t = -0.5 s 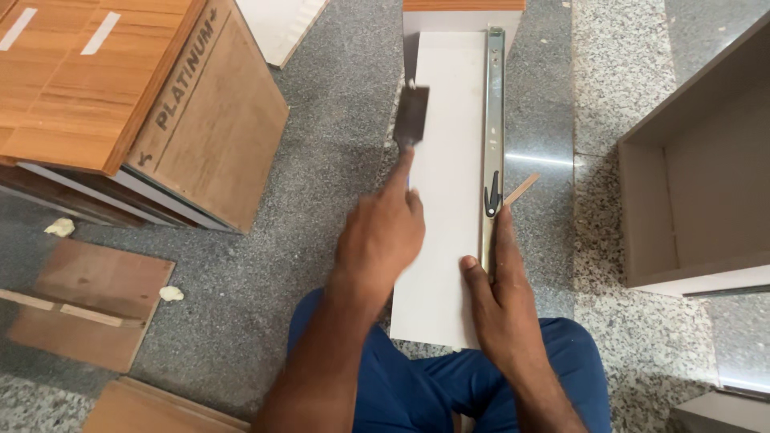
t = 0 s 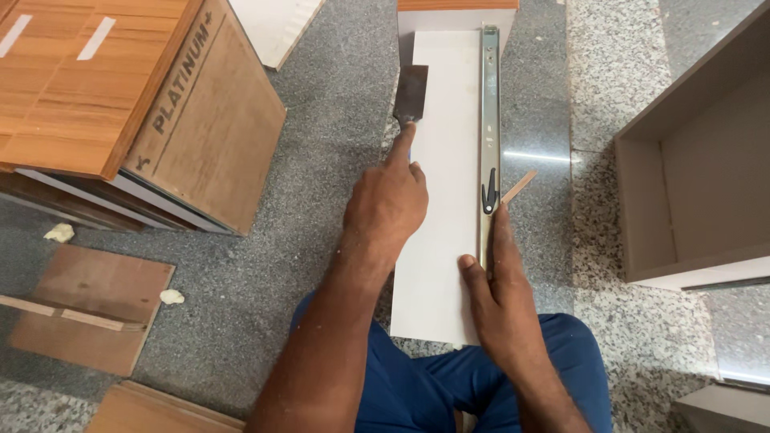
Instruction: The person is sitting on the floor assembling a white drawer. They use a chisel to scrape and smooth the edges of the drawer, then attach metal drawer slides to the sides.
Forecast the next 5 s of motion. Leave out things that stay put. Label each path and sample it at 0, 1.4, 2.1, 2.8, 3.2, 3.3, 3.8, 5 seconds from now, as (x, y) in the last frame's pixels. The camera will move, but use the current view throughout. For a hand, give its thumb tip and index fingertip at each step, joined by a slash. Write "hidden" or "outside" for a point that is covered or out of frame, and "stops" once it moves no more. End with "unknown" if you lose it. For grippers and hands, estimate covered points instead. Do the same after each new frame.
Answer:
wide chisel with wooden handle and blue band: (403, 159) (412, 115) (347, 247) (314, 257) (284, 186) (313, 117) (414, 81) (410, 142)
white drawer with wood-grain front and metal slide: (446, 178) (450, 181) (463, 178) (457, 180) stops
left hand: (417, 166)/(404, 125) (423, 126)/(413, 90) (361, 271)/(346, 254) (306, 318)/(302, 262) (136, 140)/(132, 82) (248, 68)/(239, 24) (428, 26)/(393, 6) (430, 101)/(384, 69)
right hand: (467, 258)/(505, 207) (475, 258)/(508, 210) (426, 61)/(451, 53) (369, 187)/(370, 160) (306, 224)/(319, 228) (326, 150)/(337, 161) (419, 90)/(433, 78) (416, 172)/(431, 130)

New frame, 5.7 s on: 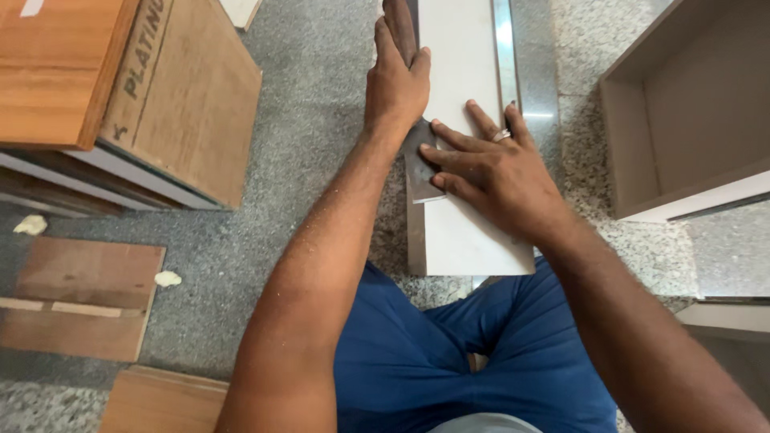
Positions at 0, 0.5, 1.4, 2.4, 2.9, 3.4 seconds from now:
wide chisel with wooden handle and blue band: (411, 96) (407, 119) (399, 146) (399, 133) (395, 143) (393, 149)
left hand: (424, 53)/(378, 18) (420, 75)/(370, 37) (409, 90)/(350, 59) (406, 73)/(364, 40) (399, 88)/(353, 55) (393, 97)/(346, 65)
right hand: (437, 189)/(426, 155) (434, 222)/(429, 181) (443, 304)/(422, 196) (436, 291)/(426, 189) (439, 294)/(423, 206) (440, 290)/(422, 211)

